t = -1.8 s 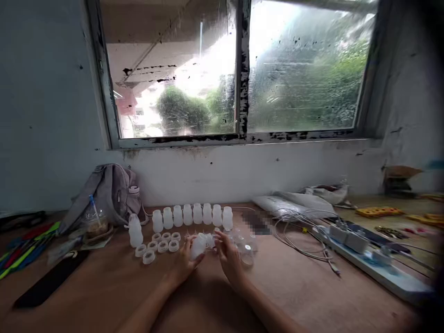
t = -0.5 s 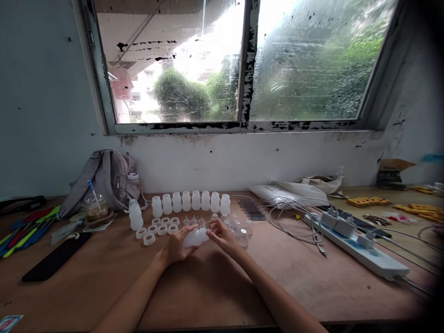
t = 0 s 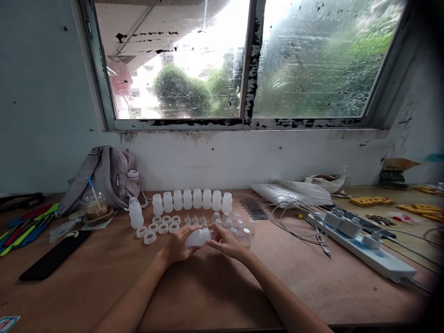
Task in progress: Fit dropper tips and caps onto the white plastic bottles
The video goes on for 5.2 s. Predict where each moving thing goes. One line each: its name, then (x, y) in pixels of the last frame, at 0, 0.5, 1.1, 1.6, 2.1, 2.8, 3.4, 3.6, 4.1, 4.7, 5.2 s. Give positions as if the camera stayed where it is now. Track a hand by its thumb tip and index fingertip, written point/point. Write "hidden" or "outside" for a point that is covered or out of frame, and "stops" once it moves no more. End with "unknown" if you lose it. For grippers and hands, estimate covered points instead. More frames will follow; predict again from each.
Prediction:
white plastic bottle: (196, 239) (200, 241) (192, 233) (196, 236) (200, 242) (197, 243) (198, 244) (199, 243) (199, 242) (150, 205) (146, 210)
white collar with clear tip: (206, 235) (210, 235) (202, 226) (206, 230) (212, 237) (207, 237) (198, 232) (199, 231) (198, 230) hidden hidden
clear plastic cap: hidden hidden (220, 218) (212, 226) (216, 236) (210, 235) (198, 224) (199, 223) (198, 222) (147, 192) hidden
left hand: (201, 249)/(203, 229) (202, 249)/(205, 229) (197, 238)/(197, 222) (199, 241)/(201, 226) (204, 247)/(206, 232) (202, 240)/(203, 233) (205, 247)/(198, 227) (200, 253)/(201, 230) (201, 227)/(199, 217) (153, 191)/(147, 187) (149, 197)/(144, 195)
right hand: (209, 241)/(207, 234) (216, 223)/(217, 229) (225, 216)/(225, 208) (217, 221)/(216, 221) (218, 225)/(217, 232) (213, 223)/(213, 231) (199, 229)/(200, 221) (198, 235)/(199, 222) (198, 240)/(199, 227) (201, 236)/(200, 230) (202, 234)/(200, 233)

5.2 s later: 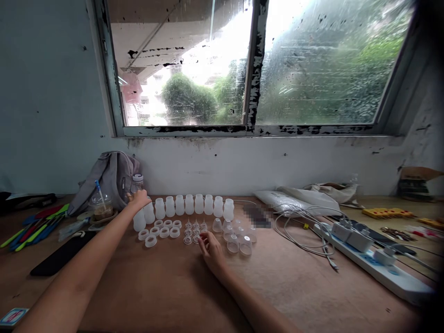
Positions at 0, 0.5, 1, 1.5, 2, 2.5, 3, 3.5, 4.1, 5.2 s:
white screw collar ring: (175, 232) (175, 232) (175, 232) (175, 232) (174, 232) (185, 242) (188, 251) (189, 251) (191, 242) (198, 240)
clear silicone tip: (196, 240) (196, 240) (196, 240) (196, 240) (196, 240) (190, 254) (190, 251) (190, 251) (190, 247) (198, 241)
left hand: (151, 200)/(147, 198) (151, 201)/(149, 197) (150, 200)/(148, 197) (154, 197)/(151, 191) (178, 235)/(177, 231) (189, 247)/(187, 238) (195, 261)/(193, 245) (197, 260)/(193, 245) (189, 234)/(189, 237) (193, 247)/(195, 246)
right hand: (201, 239)/(200, 238) (202, 240)/(200, 238) (203, 240)/(200, 239) (204, 240)/(202, 238) (197, 240)/(197, 237) (196, 246)/(192, 239) (197, 243)/(193, 239) (196, 244)/(194, 240) (195, 240)/(193, 238) (200, 244)/(197, 240)

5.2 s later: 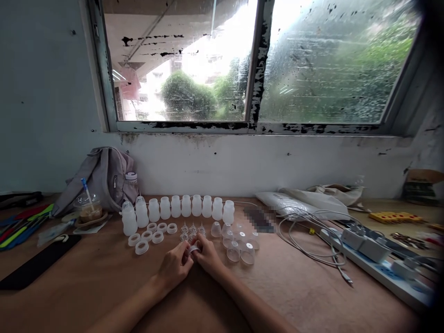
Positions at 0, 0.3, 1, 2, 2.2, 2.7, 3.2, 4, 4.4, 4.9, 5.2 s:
white plastic bottle: (154, 210) (154, 210) (154, 210) (170, 225) (188, 246) (189, 247) stops
white screw collar ring: (194, 250) (192, 247) (183, 252) (198, 229) (201, 231) (197, 240) (197, 245) (191, 247) (192, 242) stops
clear silicone tip: (194, 251) (191, 248) (188, 251) (204, 230) (207, 228) (203, 235) (201, 239) hidden hidden (198, 232) (199, 234)
clear plastic cap: (233, 253) (233, 253) (233, 253) (233, 253) (233, 253) (233, 253) (233, 253) (233, 253) (233, 253) (233, 253) (218, 227)
left hand: (189, 258)/(190, 257) (187, 251)/(191, 248) (181, 248)/(187, 244) (175, 228)/(180, 223) (193, 250)/(196, 237) (198, 256)/(195, 243) (200, 260)/(196, 248) (199, 258)/(197, 242) (198, 250)/(193, 237) (199, 252)/(193, 243) (199, 255)/(195, 246)
right hand: (196, 253)/(193, 248) (193, 249)/(191, 245) (192, 244)/(192, 246) (205, 229)/(206, 230) (208, 226)/(209, 226) (207, 232)/(205, 231) (205, 229)/(212, 244) (195, 241)/(195, 239) (190, 241)/(192, 235) (235, 250)/(232, 239) (225, 229)/(222, 223)

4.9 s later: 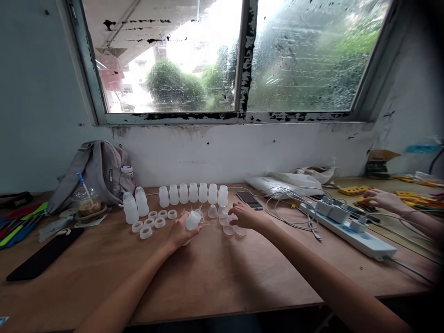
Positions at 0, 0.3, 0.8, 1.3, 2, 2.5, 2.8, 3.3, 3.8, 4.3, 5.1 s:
white plastic bottle: (190, 226) (190, 228) (190, 229) (190, 232) (189, 235) (190, 234) (193, 228) (195, 227) (194, 228) (192, 229) (165, 200)
white screw collar ring: (194, 217) (194, 218) (194, 221) (195, 223) (195, 228) (195, 227) (194, 221) (195, 218) (195, 219) (191, 220) (163, 190)
clear plastic cap: (229, 228) (215, 206) (201, 212) (200, 216) (198, 225) (197, 223) (194, 214) (196, 210) (194, 212) (191, 213) (163, 184)
left hand: (200, 228)/(194, 222) (201, 230)/(196, 224) (200, 232)/(197, 225) (201, 234)/(198, 225) (201, 237)/(200, 226) (202, 236)/(200, 224) (203, 228)/(196, 216) (203, 232)/(195, 218) (203, 233)/(194, 215) (202, 230)/(191, 209) (165, 181)/(164, 181)
right hand: (231, 224)/(228, 216) (221, 206)/(219, 202) (206, 212)/(204, 207) (201, 192)/(200, 202) (185, 204)/(184, 209) (188, 199)/(188, 204) (196, 198)/(191, 200) (206, 209)/(205, 209) (202, 213)/(203, 209) (202, 214)/(202, 210) (200, 215)/(200, 212)

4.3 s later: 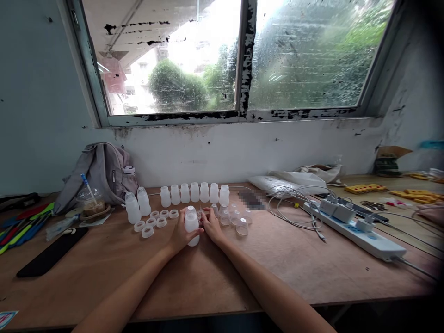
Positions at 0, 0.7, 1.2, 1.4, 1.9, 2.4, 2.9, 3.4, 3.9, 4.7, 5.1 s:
white plastic bottle: (192, 228) (165, 200) (154, 197) stops
white screw collar ring: (191, 219) (164, 190) hidden hidden hidden hidden (154, 192) stops
clear plastic cap: (191, 213) (163, 184) hidden hidden hidden hidden (153, 187) stops
white screw collar ring: (148, 232) (148, 232) (148, 232) (148, 232) (148, 232) (148, 232) (147, 232) (183, 220) (184, 228) (189, 224) (191, 223)
left hand: (202, 230)/(191, 209) (165, 181)/(164, 181) (156, 183)/(152, 183) (157, 187)/(153, 186) (157, 186)/(156, 186) (157, 185)/(155, 182) (153, 234)/(150, 230) (188, 223)/(186, 215) (191, 230)/(187, 222) (184, 218)/(188, 220) (187, 226)/(191, 222)
right hand: (203, 213)/(203, 210) (201, 215)/(200, 212) (198, 218)/(197, 214) (198, 218)/(196, 214) (198, 218)/(196, 214) (197, 218)/(195, 216) (187, 231)/(185, 222) (194, 228)/(188, 224) (196, 226)/(190, 222) (193, 224)/(193, 223) (195, 224)/(195, 221)

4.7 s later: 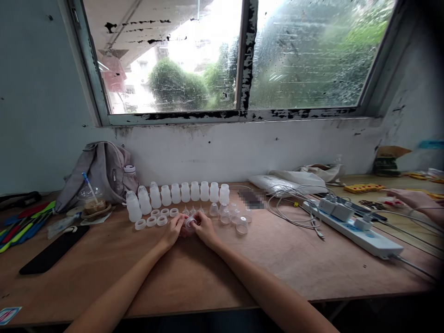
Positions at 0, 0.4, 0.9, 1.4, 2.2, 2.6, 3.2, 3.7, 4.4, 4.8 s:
white plastic bottle: (166, 195) (166, 195) (166, 195) (166, 195) (178, 206) (192, 220) (192, 224) stops
white screw collar ring: (189, 222) (192, 222) (186, 219) (189, 214) (197, 208) (200, 212) (198, 217) (194, 219) (193, 217) (194, 214)
clear silicone tip: (189, 226) (191, 224) (189, 221) (195, 215) (203, 209) (205, 209) (202, 213) (197, 213) (198, 210) (199, 208)
left hand: (185, 216)/(188, 219) (187, 224)/(192, 221) (184, 219)/(187, 217) (177, 201)/(177, 198) (185, 206)/(186, 202) (202, 225)/(195, 207) (202, 229)/(198, 220) (202, 228)/(199, 218) (201, 224)/(196, 217) (201, 223)/(197, 219)
right hand: (193, 223)/(194, 222) (195, 222)/(196, 220) (191, 220)/(189, 216) (198, 213)/(197, 216) (206, 207)/(203, 207) (207, 205)/(204, 207) (204, 208)/(211, 215) (200, 216)/(197, 209) (195, 215)/(194, 212) (226, 209)/(224, 207)

